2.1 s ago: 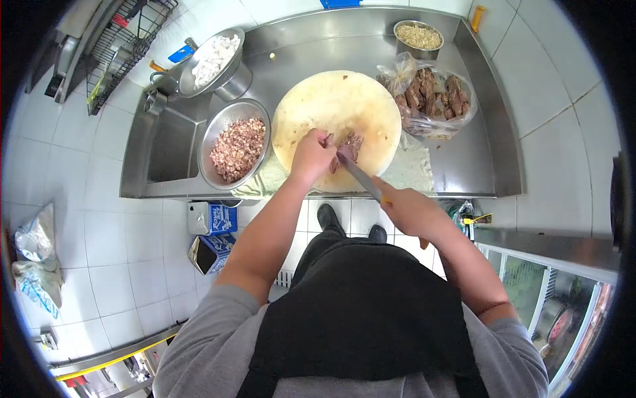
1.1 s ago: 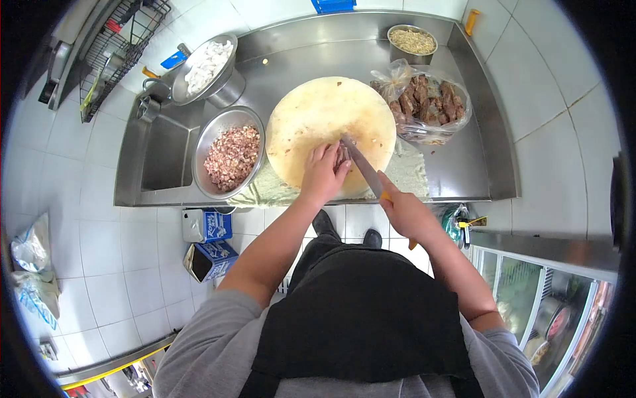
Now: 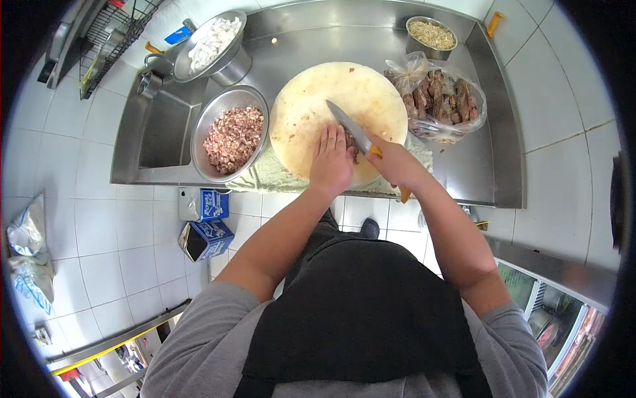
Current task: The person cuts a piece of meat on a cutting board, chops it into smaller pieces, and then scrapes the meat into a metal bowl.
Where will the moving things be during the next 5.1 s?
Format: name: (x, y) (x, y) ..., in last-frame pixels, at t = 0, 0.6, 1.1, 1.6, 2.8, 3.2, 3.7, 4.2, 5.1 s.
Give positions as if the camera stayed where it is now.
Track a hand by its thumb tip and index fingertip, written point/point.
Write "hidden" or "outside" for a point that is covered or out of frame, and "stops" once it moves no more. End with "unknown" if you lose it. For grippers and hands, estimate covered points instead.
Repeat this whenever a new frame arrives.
kitchen knife with orange handle: (367, 145) (371, 164) (384, 189) (410, 192) (371, 146) (372, 158) (379, 186) (373, 177) (390, 179)
piece of brown cooked meat: (349, 143) (353, 137) (353, 139) (352, 143) hidden (356, 142) (357, 133) (355, 138) (358, 141)
right hand: (369, 157)/(367, 134) (371, 176)/(371, 150) (389, 208)/(386, 177) (420, 211)/(417, 179) (371, 156)/(374, 130) (375, 172)/(377, 145) (380, 200)/(383, 170) (385, 202)/(377, 169) (392, 191)/(395, 162)

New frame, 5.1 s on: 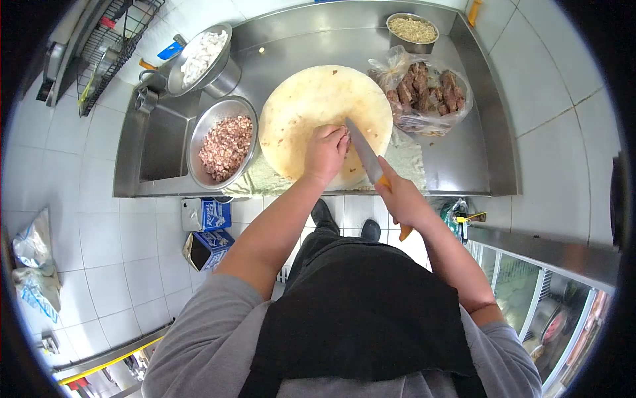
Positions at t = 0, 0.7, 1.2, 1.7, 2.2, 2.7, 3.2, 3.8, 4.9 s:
kitchen knife with orange handle: (377, 174) (366, 143) (378, 172) (366, 161) (376, 180) (374, 171) (394, 176) (384, 172) (358, 146)
left hand: (346, 138)/(345, 130) (346, 138)/(346, 130) (346, 137)/(345, 129) (346, 140)/(341, 135) (346, 139)/(341, 126) (331, 129)/(329, 119) (355, 152)/(350, 135) (328, 131)/(333, 125) (337, 137)/(335, 131)
right hand: (379, 186)/(381, 157) (366, 154)/(370, 132) (382, 184)/(381, 157) (368, 172)/(369, 145) (380, 193)/(379, 164) (387, 195)/(377, 161) (398, 193)/(401, 162) (394, 191)/(389, 163) (371, 167)/(360, 132)

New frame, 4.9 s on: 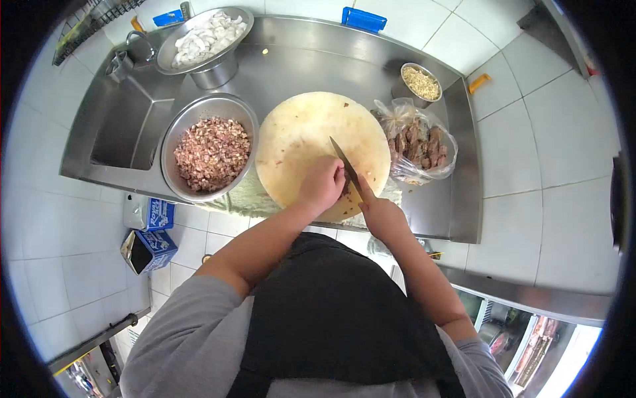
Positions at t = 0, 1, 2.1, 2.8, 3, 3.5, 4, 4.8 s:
kitchen knife with orange handle: (359, 187) (355, 191) (356, 198) (351, 198) (360, 208) (349, 201) (348, 205) (345, 200)
left hand: (341, 173)/(340, 167) (340, 172)/(338, 170) (336, 173)/(332, 168) (334, 174)/(332, 168) (333, 174)/(331, 169) (332, 172)/(330, 168) (328, 177)/(327, 173) (327, 178)/(325, 172)
right hand: (368, 208)/(363, 174) (360, 217)/(356, 184) (366, 227)/(358, 187) (358, 219)/(351, 183) (367, 227)/(355, 189) (354, 225)/(349, 190) (358, 231)/(350, 193) (353, 225)/(347, 188)

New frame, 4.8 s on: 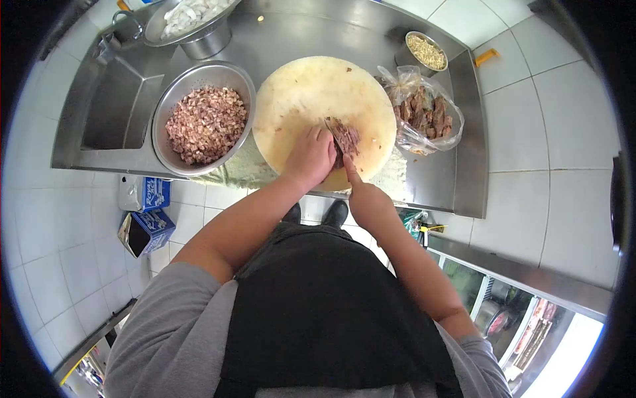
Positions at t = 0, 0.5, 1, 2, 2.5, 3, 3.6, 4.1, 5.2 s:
kitchen knife with orange handle: (350, 168) (350, 170) (347, 170) (348, 178) (347, 182) (350, 173) (369, 173) (353, 184) (350, 187)
left hand: (331, 145)/(328, 139) (331, 147)/(325, 139) (326, 148)/(324, 144) (320, 154)/(320, 149) (319, 157)/(319, 151) (317, 167)/(319, 157) (326, 157)/(335, 149) (315, 167)/(315, 157) (318, 163)/(320, 149)
right hand: (358, 195)/(352, 156) (358, 193)/(351, 156) (357, 195)/(347, 157) (358, 205)/(345, 163) (358, 212)/(345, 168) (356, 195)/(350, 155) (372, 188)/(377, 148) (359, 201)/(353, 166) (364, 215)/(354, 173)

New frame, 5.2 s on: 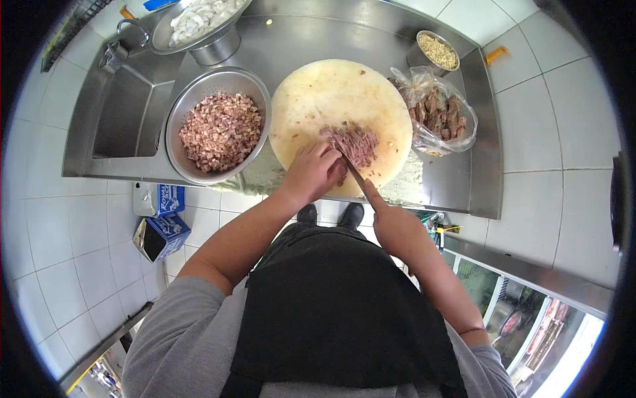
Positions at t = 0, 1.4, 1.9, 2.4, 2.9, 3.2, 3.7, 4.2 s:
kitchen knife with orange handle: (369, 193) (357, 177) (365, 190) (357, 184) (363, 194) (354, 181) (355, 185) (392, 175)
left hand: (336, 168)/(337, 154) (335, 160)/(333, 150) (337, 169)/(332, 160) (334, 170)/(332, 161) (334, 171)/(332, 162) (333, 174)/(329, 165) (330, 174)/(327, 168) (330, 180)/(326, 156)
right hand: (383, 220)/(372, 179) (369, 206)/(360, 171) (378, 218)/(366, 176) (372, 215)/(362, 177) (379, 222)/(365, 181) (369, 206)/(354, 168) (372, 213)/(355, 172) (398, 196)/(395, 162)

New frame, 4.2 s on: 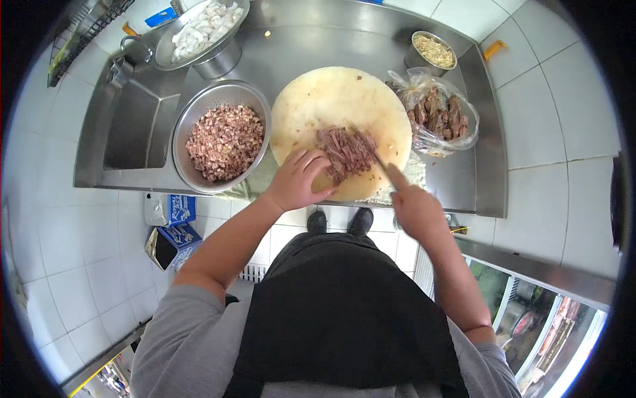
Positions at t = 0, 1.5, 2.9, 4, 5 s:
kitchen knife with orange handle: (391, 177) (417, 183) (387, 179) (370, 179) (384, 186)
piece of brown cooked meat: (346, 152) (341, 157) (359, 158) stops
left hand: (330, 186)/(325, 162) (328, 131)/(326, 124) (354, 148)/(353, 143) (352, 148)/(349, 142) (353, 154)/(345, 138)
right hand: (397, 198)/(393, 164) (426, 203)/(422, 182) (395, 209)/(391, 172) (379, 208)/(373, 171) (388, 211)/(387, 171)

